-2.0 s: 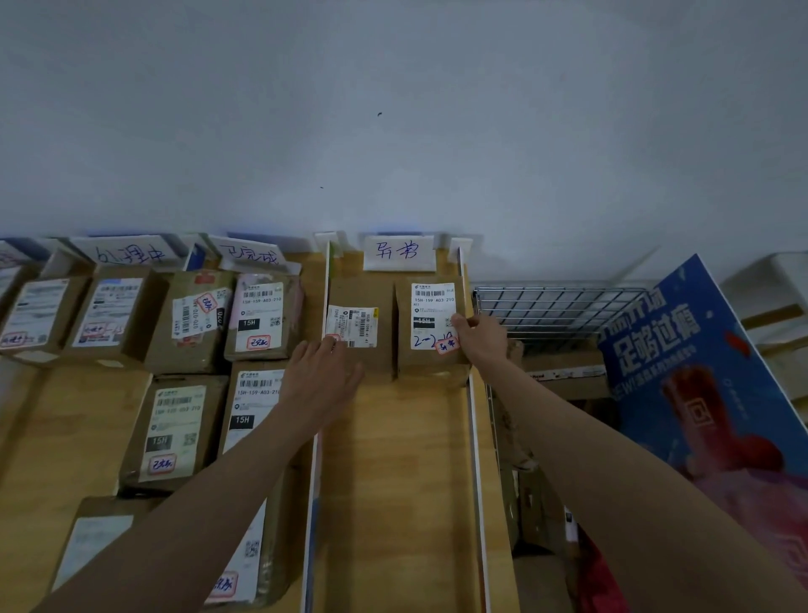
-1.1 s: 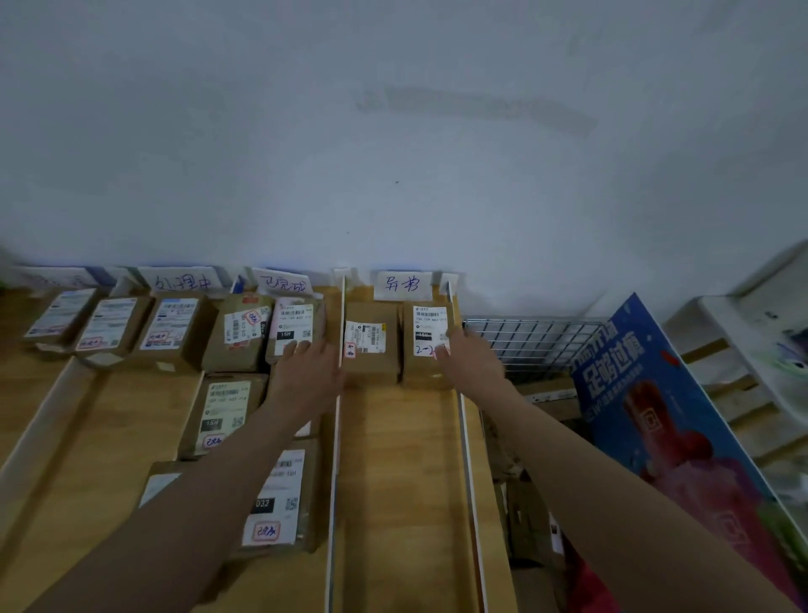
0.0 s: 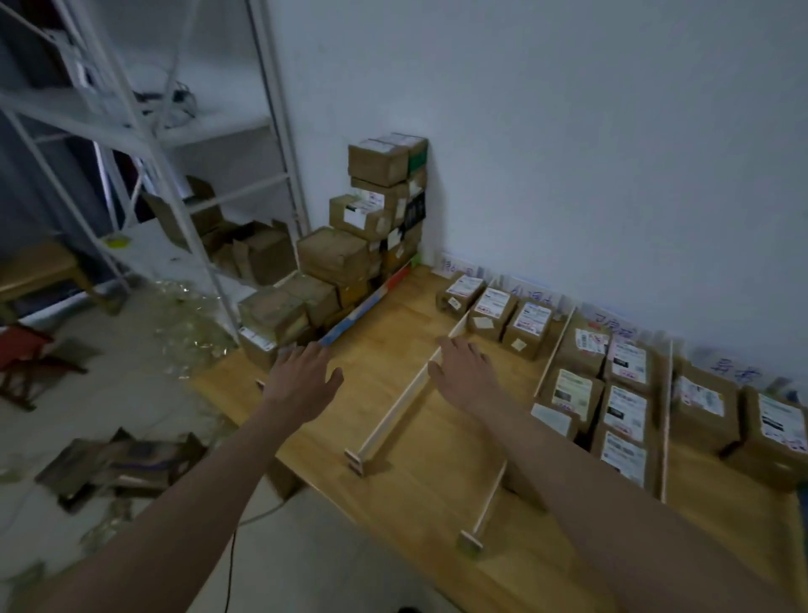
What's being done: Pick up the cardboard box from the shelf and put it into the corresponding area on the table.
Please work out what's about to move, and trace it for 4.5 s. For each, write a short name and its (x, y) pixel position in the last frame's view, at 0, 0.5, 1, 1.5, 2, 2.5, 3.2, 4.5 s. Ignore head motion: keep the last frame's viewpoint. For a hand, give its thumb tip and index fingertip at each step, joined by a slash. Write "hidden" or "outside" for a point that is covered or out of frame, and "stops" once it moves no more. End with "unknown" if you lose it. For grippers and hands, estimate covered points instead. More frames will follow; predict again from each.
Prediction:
small taped cardboard box with white label: (271, 312) (271, 312) (271, 312) (274, 310) (265, 315) (256, 316) (262, 320) (390, 310)
left hand: (341, 368)/(330, 356) (270, 311)/(264, 301) (241, 300)/(237, 294) (256, 294)/(254, 292) (244, 291)/(248, 297) (232, 313)/(232, 295) (241, 304)/(255, 288) (375, 300)/(368, 307)
right hand: (431, 360)/(438, 338) (348, 304)/(358, 298) (306, 310)/(319, 309) (281, 303)/(293, 323) (274, 314)/(282, 323) (278, 303)/(289, 311) (260, 316)/(265, 323) (386, 309)/(388, 325)

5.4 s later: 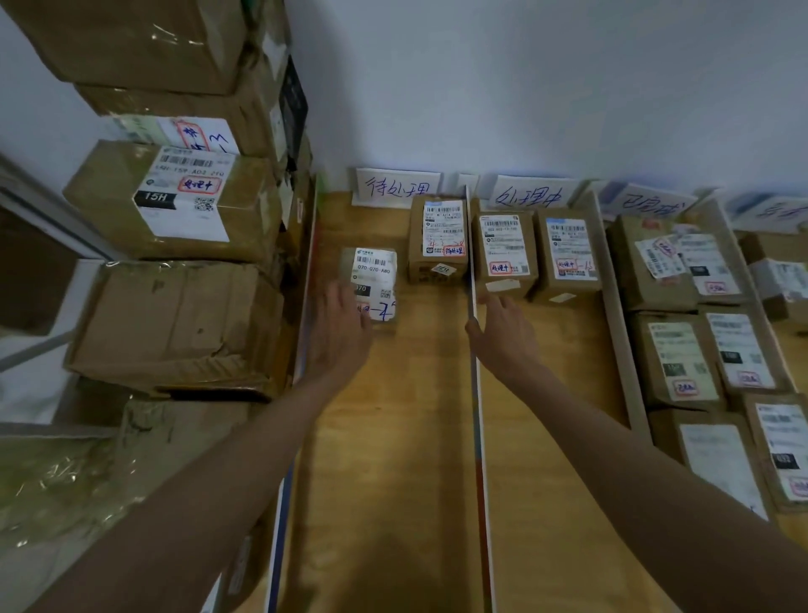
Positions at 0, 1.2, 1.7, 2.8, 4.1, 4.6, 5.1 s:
small taped cardboard box with white label: (370, 284) (369, 245) stops
cardboard box with blue-and-white label: (141, 40) (141, 40) (141, 40) outside (75, 154) (281, 334) (424, 412)
left hand: (364, 312)/(351, 290) (380, 310)/(358, 269) (278, 345)/(261, 287) outside outside/(6, 185) (142, 383)/(188, 376) (318, 423)/(303, 382)
right hand: (472, 317)/(480, 297) (465, 302)/(477, 267) (375, 323)/(401, 264) outside (1, 121)/(195, 136) (284, 370)/(287, 374) (442, 435)/(436, 440)

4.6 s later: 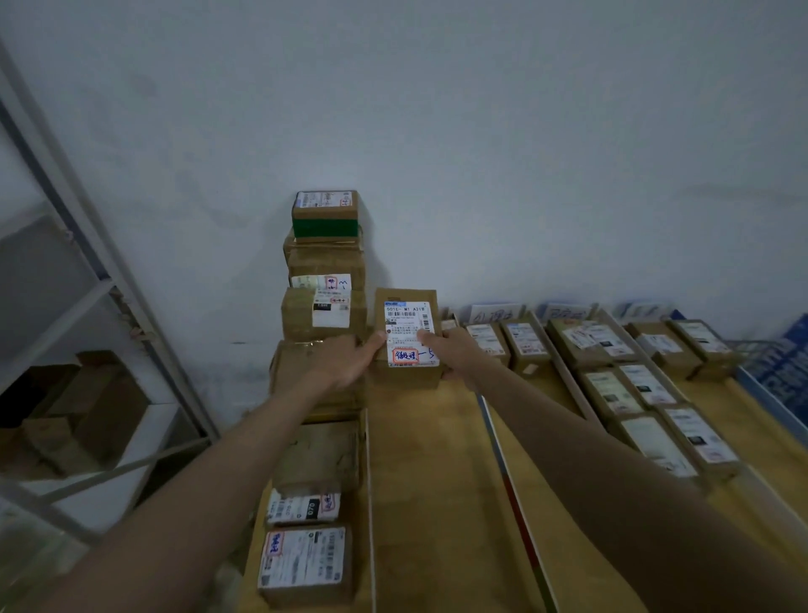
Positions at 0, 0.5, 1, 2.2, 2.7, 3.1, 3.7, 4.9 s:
cardboard box with blue-and-white label: (408, 335) (466, 398) (459, 394) stops
left hand: (384, 329)/(372, 354) (419, 389)/(403, 382) (424, 382)/(410, 377) (426, 378)/(411, 373) (424, 366)/(410, 353) (354, 364)/(340, 353) (290, 304)/(269, 302) (300, 281)/(287, 283)
right hand: (421, 333)/(417, 342) (479, 392)/(476, 404) (466, 387)/(475, 396) (476, 370)/(486, 362) (468, 354)/(476, 338) (419, 353)/(429, 342) (370, 304)/(381, 314) (353, 316)/(359, 321)

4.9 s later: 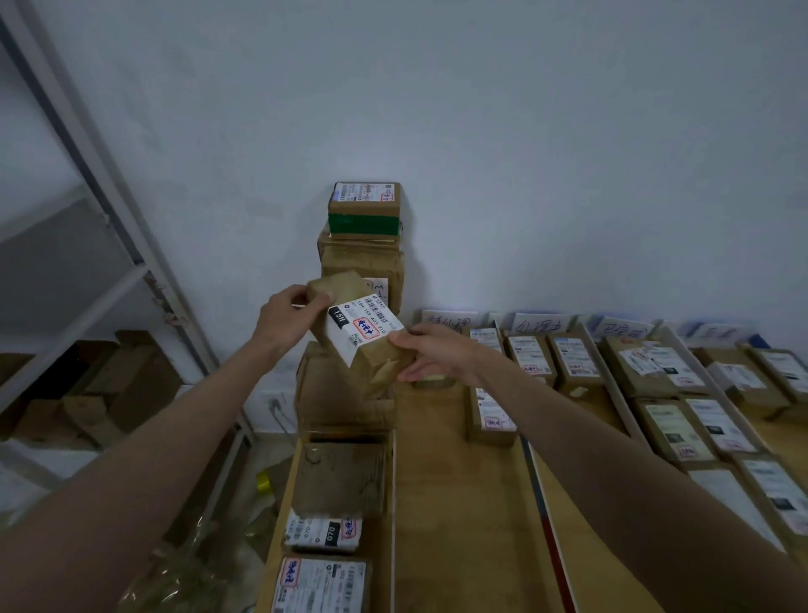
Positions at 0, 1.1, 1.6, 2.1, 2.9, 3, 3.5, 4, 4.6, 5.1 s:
oblong cardboard box with wraparound 15H label: (360, 331) (607, 450) (588, 442) (555, 426) (548, 425) stops
large wide taped cardboard box: (338, 394) (338, 394) (338, 394) (338, 394) (338, 394) (338, 394) (338, 394) (338, 394) (349, 388) (350, 383)
left hand: (331, 291)/(318, 290) (516, 441)/(492, 413) (537, 429)/(513, 410) (512, 422)/(493, 404) (519, 410)/(497, 389) (515, 404)/(494, 382) (459, 407)/(435, 385) (335, 421)/(311, 403) (313, 378)/(290, 367) (318, 373)/(306, 384)
right hand: (389, 337)/(394, 340) (625, 466)/(634, 476) (604, 459)/(604, 464) (573, 442)/(569, 445) (584, 399)/(586, 374) (583, 395)/(583, 369) (547, 402)/(550, 379) (445, 414)/(458, 396) (382, 375)/(399, 366) (379, 369)/(392, 372)

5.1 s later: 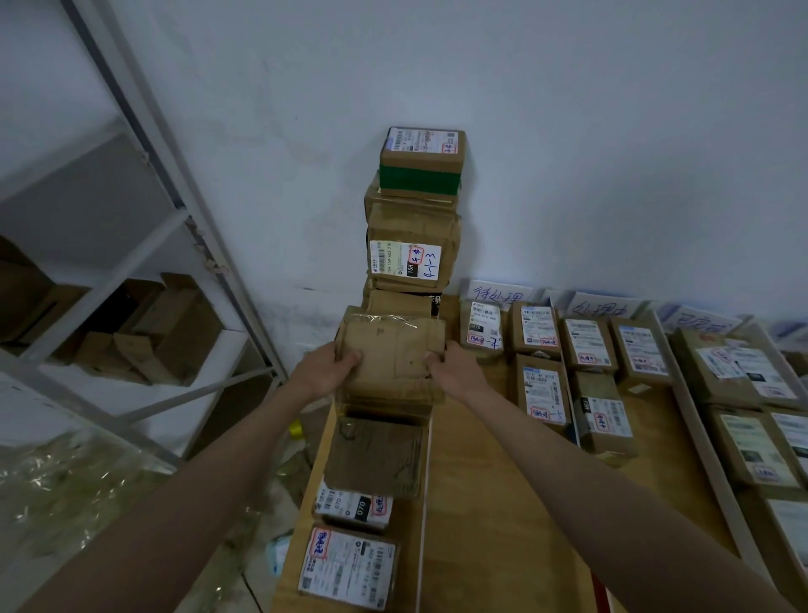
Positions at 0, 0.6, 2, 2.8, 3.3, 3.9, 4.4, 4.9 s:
large wide taped cardboard box: (391, 358) (417, 385) (610, 508) outside outside outside outside outside
left hand: (360, 347)/(345, 355) (375, 352)/(364, 345) (512, 480)/(500, 434) outside outside outside outside outside
right hand: (426, 349)/(439, 352) (499, 373)/(489, 368) (645, 564)/(649, 560) outside outside outside outside outside

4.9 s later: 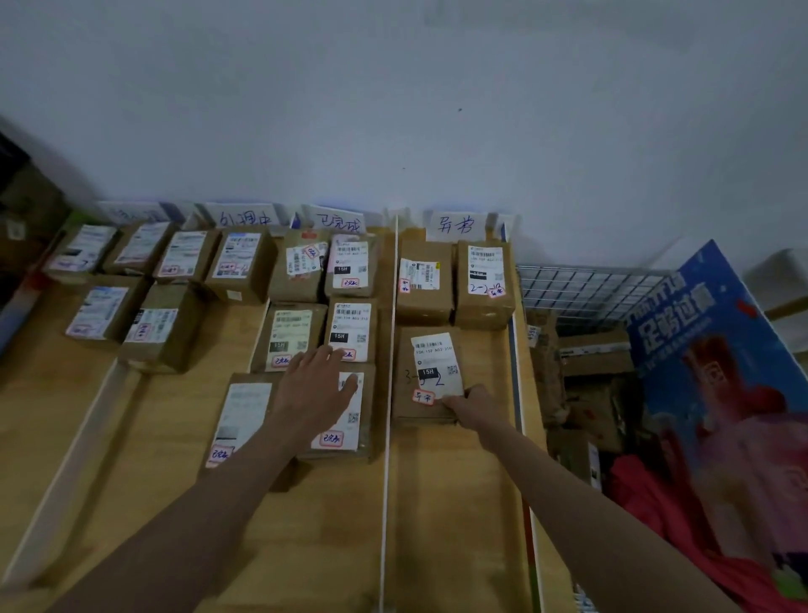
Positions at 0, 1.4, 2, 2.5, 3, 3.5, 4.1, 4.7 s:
large wide taped cardboard box: (429, 374) (425, 357) stops
left hand: (355, 373)/(341, 345) (255, 360)/(242, 331) outside outside outside outside outside outside
right hand: (442, 401)/(459, 397) (373, 328)/(388, 303) outside/(31, 437) outside outside outside outside outside

